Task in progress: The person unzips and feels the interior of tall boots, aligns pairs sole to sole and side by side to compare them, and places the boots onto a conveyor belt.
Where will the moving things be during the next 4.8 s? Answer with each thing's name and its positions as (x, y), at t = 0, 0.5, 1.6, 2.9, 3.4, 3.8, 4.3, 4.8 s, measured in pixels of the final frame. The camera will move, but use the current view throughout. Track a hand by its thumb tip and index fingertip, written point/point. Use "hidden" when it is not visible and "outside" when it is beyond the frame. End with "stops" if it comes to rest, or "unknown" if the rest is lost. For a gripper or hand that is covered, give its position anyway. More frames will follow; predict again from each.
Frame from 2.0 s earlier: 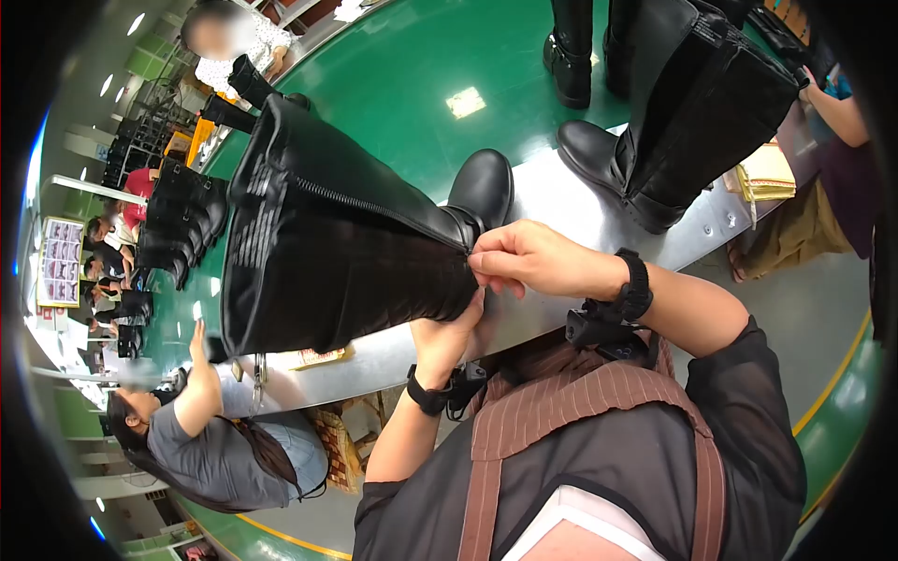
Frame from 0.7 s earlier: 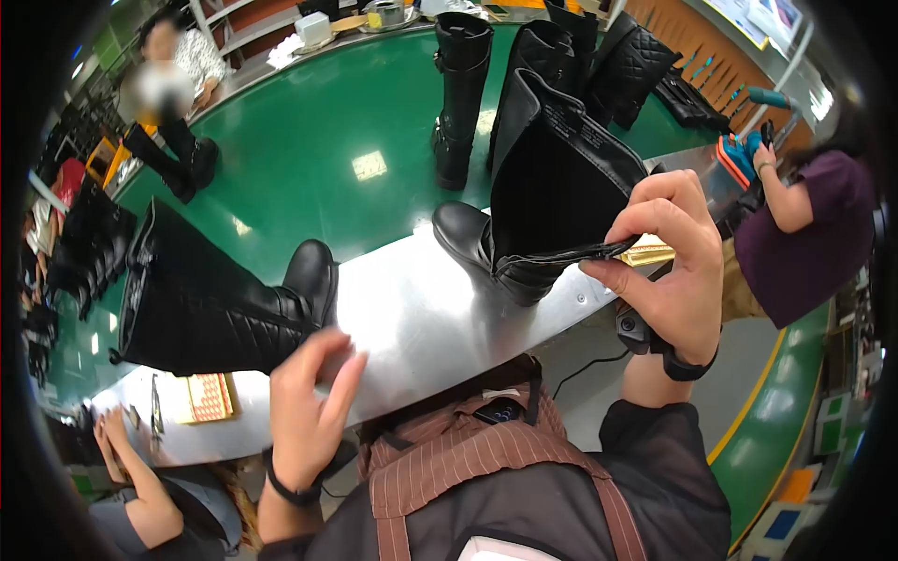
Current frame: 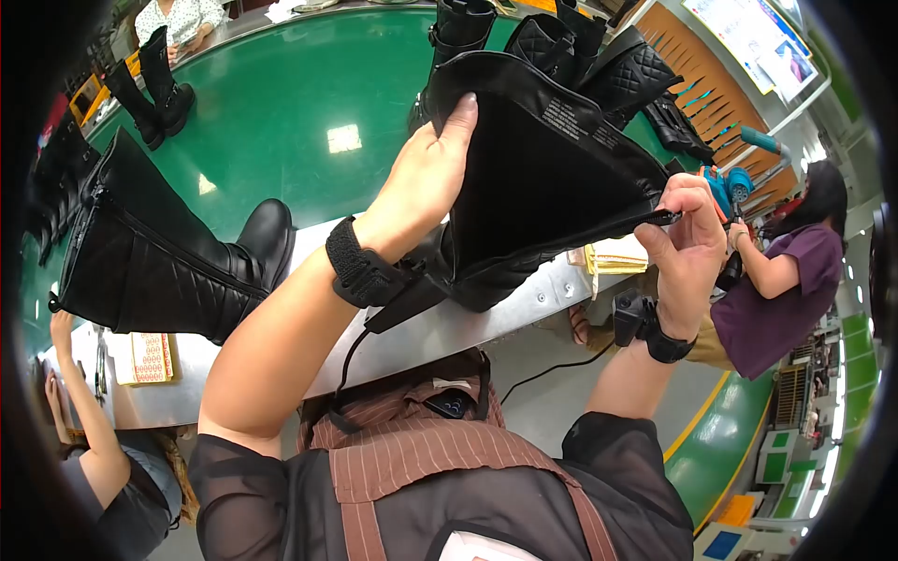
tall black buckled boot: (175, 266) (175, 266) (175, 266) (175, 266) (175, 266) (175, 266) (175, 266) (220, 263)
tall black buckled boot: (533, 189) (518, 186) (490, 170) (486, 177) (480, 173) (496, 171) (460, 185) (443, 212)
left hand: (469, 90)/(474, 117) (483, 93)/(475, 83) (417, 269)/(406, 298) (458, 172)/(398, 108) (457, 162)/(446, 220) (417, 131)/(447, 201) (236, 351)/(206, 324) (255, 282)/(277, 258)
right hand: (624, 232)/(664, 208) (589, 189)/(656, 182) (435, 288)/(441, 257) (431, 298)/(435, 260) (431, 299)/(434, 263) (423, 303)/(430, 269) (406, 300)/(406, 248) (401, 262)/(381, 240)

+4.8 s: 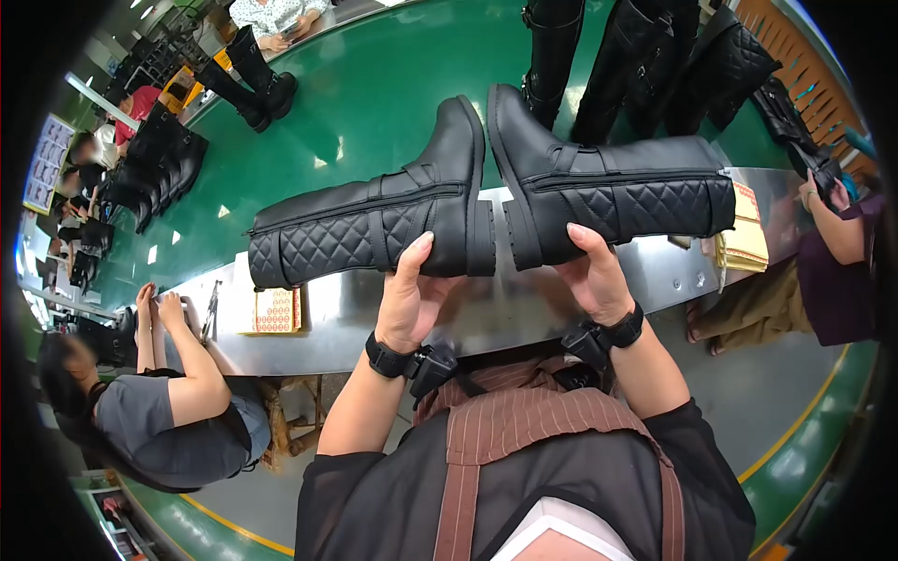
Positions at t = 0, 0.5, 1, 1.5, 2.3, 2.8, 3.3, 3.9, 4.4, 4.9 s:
tall black buckled boot: (386, 217) (391, 227) (345, 217) (408, 274) (428, 67) (410, 77) (426, 106) (420, 102) (403, 80) (440, 155)
tall black buckled boot: (596, 189) (592, 193) (626, 193) (556, 263) (621, 87) (567, 71) (564, 90) (566, 82) (565, 73) (557, 159)
left hand: (424, 237)/(443, 218) (436, 249)/(460, 224) (450, 265)/(442, 216) (461, 243)/(476, 225) (404, 220)/(458, 196) (395, 224)/(434, 195) (399, 221)/(439, 193) (395, 222)/(433, 193) (400, 229)/(419, 195) (404, 226)/(450, 213)
right hand: (569, 230)/(548, 209) (575, 233)/(536, 219) (562, 261)/(556, 209) (570, 234)/(570, 168) (622, 209)/(573, 193) (621, 212)/(588, 198) (618, 209)/(589, 198) (619, 210)/(590, 204) (607, 216)/(594, 200) (589, 222)/(634, 191)

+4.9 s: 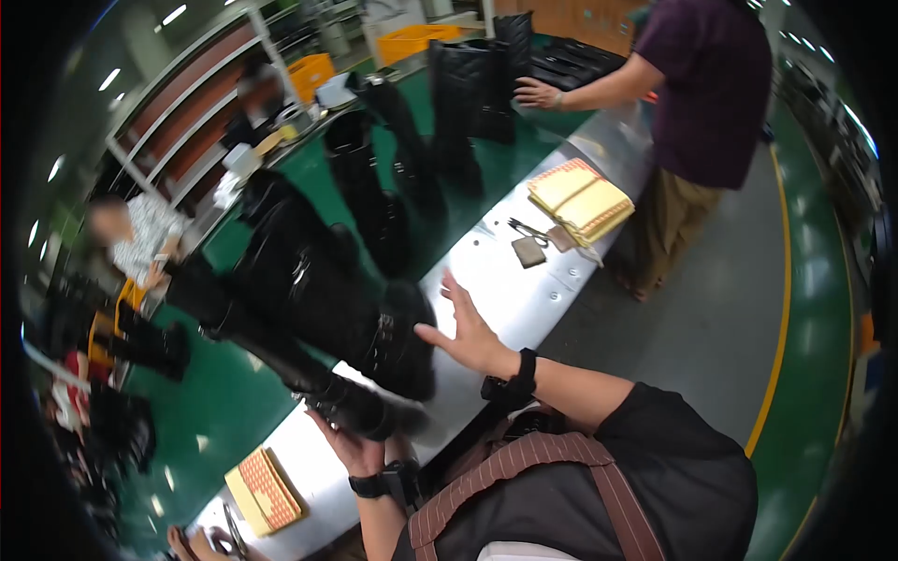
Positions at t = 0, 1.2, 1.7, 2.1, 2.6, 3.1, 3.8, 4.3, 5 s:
tall black buckled boot: (288, 358) (220, 346) (304, 360) (315, 373) (228, 472) (258, 393) (215, 401) (202, 386) (174, 444)
tall black buckled boot: (344, 309) (344, 309) (344, 309) (344, 309) (344, 309) (354, 341) (310, 379) (299, 385) (241, 428)
small red sticker: hidden hidden hidden hidden hidden (209, 399) (201, 418) (181, 406) (163, 296)
left hand: (308, 408)/(333, 381) (331, 399)/(354, 369) (318, 422)/(341, 394) (306, 447)/(333, 411) (283, 425)/(267, 428) (309, 419)/(290, 414) (314, 426)/(241, 421) (282, 427)/(271, 415) (205, 433)/(226, 447)
right hand: (425, 325)/(448, 273) (541, 187)/(542, 184) (465, 133)/(468, 136) (236, 425)/(221, 396) (218, 423)/(191, 398) (313, 391)/(303, 345) (304, 448)/(249, 431) (381, 339)/(383, 335) (391, 300)/(390, 300)

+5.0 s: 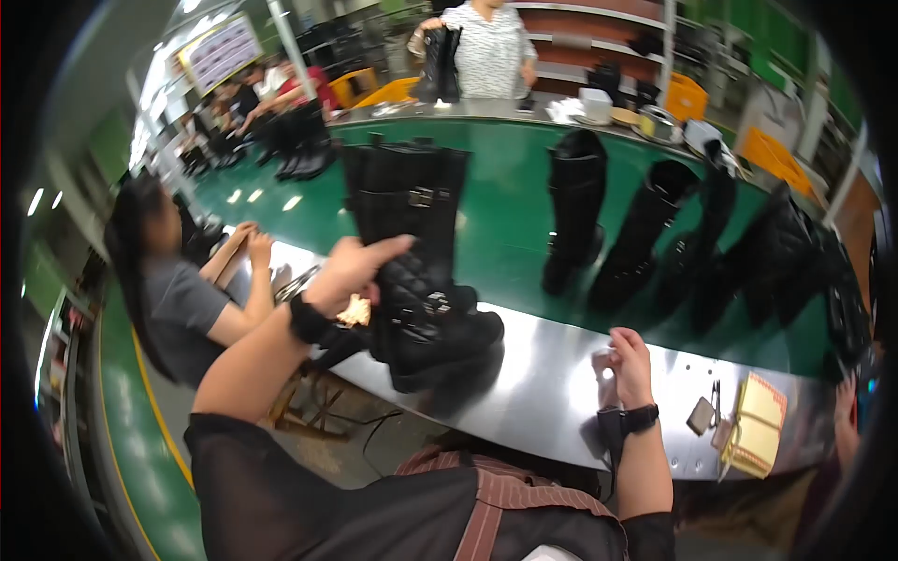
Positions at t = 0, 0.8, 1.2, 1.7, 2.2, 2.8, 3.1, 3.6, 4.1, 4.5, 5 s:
tall black buckled boot: (365, 210) (521, 102) (521, 102) (497, 127) stops
tall black buckled boot: (425, 266) (539, 118) (540, 119) (520, 157) stops
tall black buckled boot: (574, 208) (574, 208) (574, 208) (574, 208) (580, 231) (551, 365) (505, 351) (501, 333) (469, 380) (491, 339) (468, 328)
tall black buckled boot: (643, 236) (643, 236) (643, 236) (643, 236) (625, 233) (640, 324) (684, 344) (703, 368) stops
small red sticker: (473, 124) (504, 86) (511, 82) hidden hidden hidden hidden hidden hidden hidden hidden
left hand: (406, 240)/(402, 264) (535, 128)/(523, 134) (537, 127)/(527, 133) (573, 195)/(592, 141) (628, 209)/(615, 186) (553, 377)/(558, 287) (469, 409)/(488, 361) (455, 444)/(491, 395) (386, 464)/(407, 472) (472, 440)/(442, 315) (509, 446)/(512, 406)
right hand: (615, 333)/(613, 331) (609, 339)/(609, 341) (604, 342)/(605, 343) (600, 343)/(600, 344) (599, 344)/(599, 344) (591, 395)/(623, 360) (676, 375)/(680, 360) (641, 450)/(670, 396) (569, 327)/(565, 333) (554, 397)/(566, 360) (528, 407)/(537, 405)

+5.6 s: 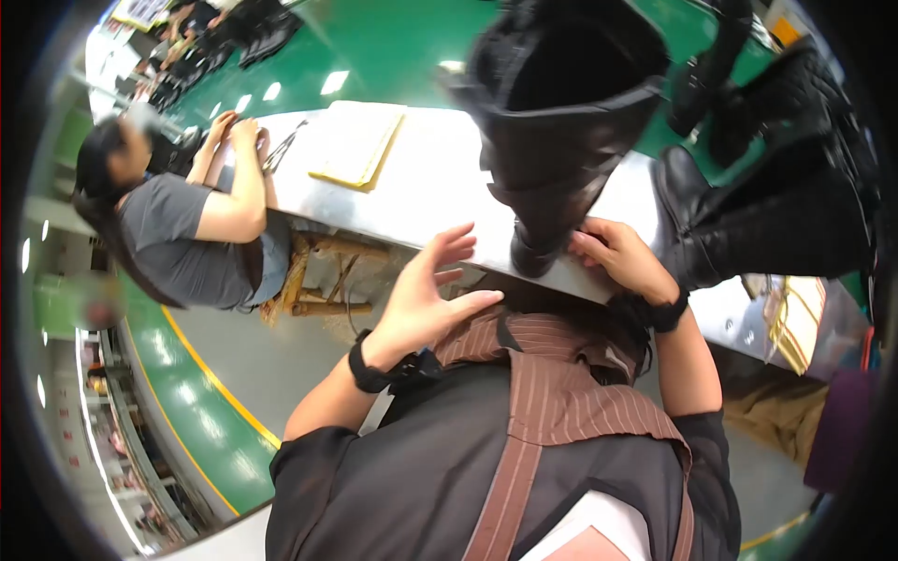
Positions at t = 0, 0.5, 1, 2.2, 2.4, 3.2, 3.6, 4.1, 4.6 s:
tall black buckled boot: (561, 126) (498, 126) (525, 106) (469, 64) stops
tall black buckled boot: (765, 210) (765, 210) (765, 210) (782, 219) (766, 221) (738, 217) (744, 223) (750, 201) (721, 198)
left hand: (496, 302)/(470, 225) (554, 254)/(551, 222) (539, 239)/(541, 202) (752, 180)/(737, 112) (733, 119)/(728, 140) (649, 264)/(636, 271) (660, 255)/(638, 279) (780, 150)/(746, 215) (488, 200)/(470, 148)
right hand: (575, 236)/(577, 250) (580, 231)/(579, 253) (648, 142)/(620, 185) (822, 297)/(825, 294) (835, 310)/(838, 318) (655, 286)/(672, 259) (653, 284)/(671, 255) (650, 276)/(670, 247) (647, 260)/(665, 205)

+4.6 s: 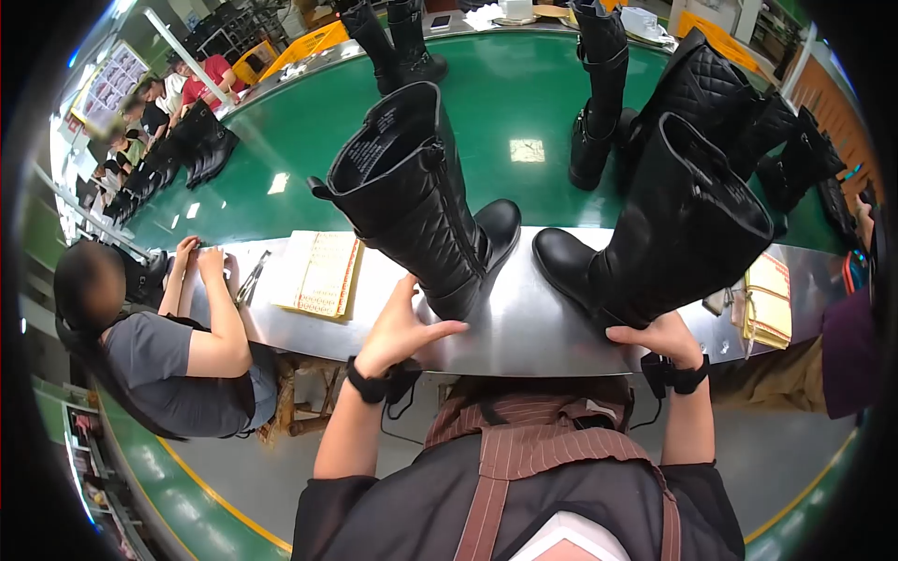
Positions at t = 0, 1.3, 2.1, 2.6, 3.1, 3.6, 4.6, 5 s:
tall black buckled boot: (421, 210) (447, 246) (562, 358) (546, 159) (528, 139) (532, 160) (519, 146) (518, 139)
tall black buckled boot: (666, 238) (666, 273) (651, 346) (677, 194) (644, 165) (636, 170) (633, 158) (631, 158)
left hand: (461, 321)/(434, 275) (514, 289)/(528, 266) (495, 251)/(536, 252) (497, 252)/(545, 247) (479, 253)/(519, 240) (481, 251)/(520, 239) (475, 252)/(513, 237) (473, 252)/(503, 232)
right hand: (611, 334)/(617, 277) (607, 306)/(592, 279) (611, 346)/(586, 307) (646, 281)/(614, 265) (670, 288)/(642, 265) (663, 280)/(634, 266) (658, 286)/(634, 262) (653, 287)/(636, 263)

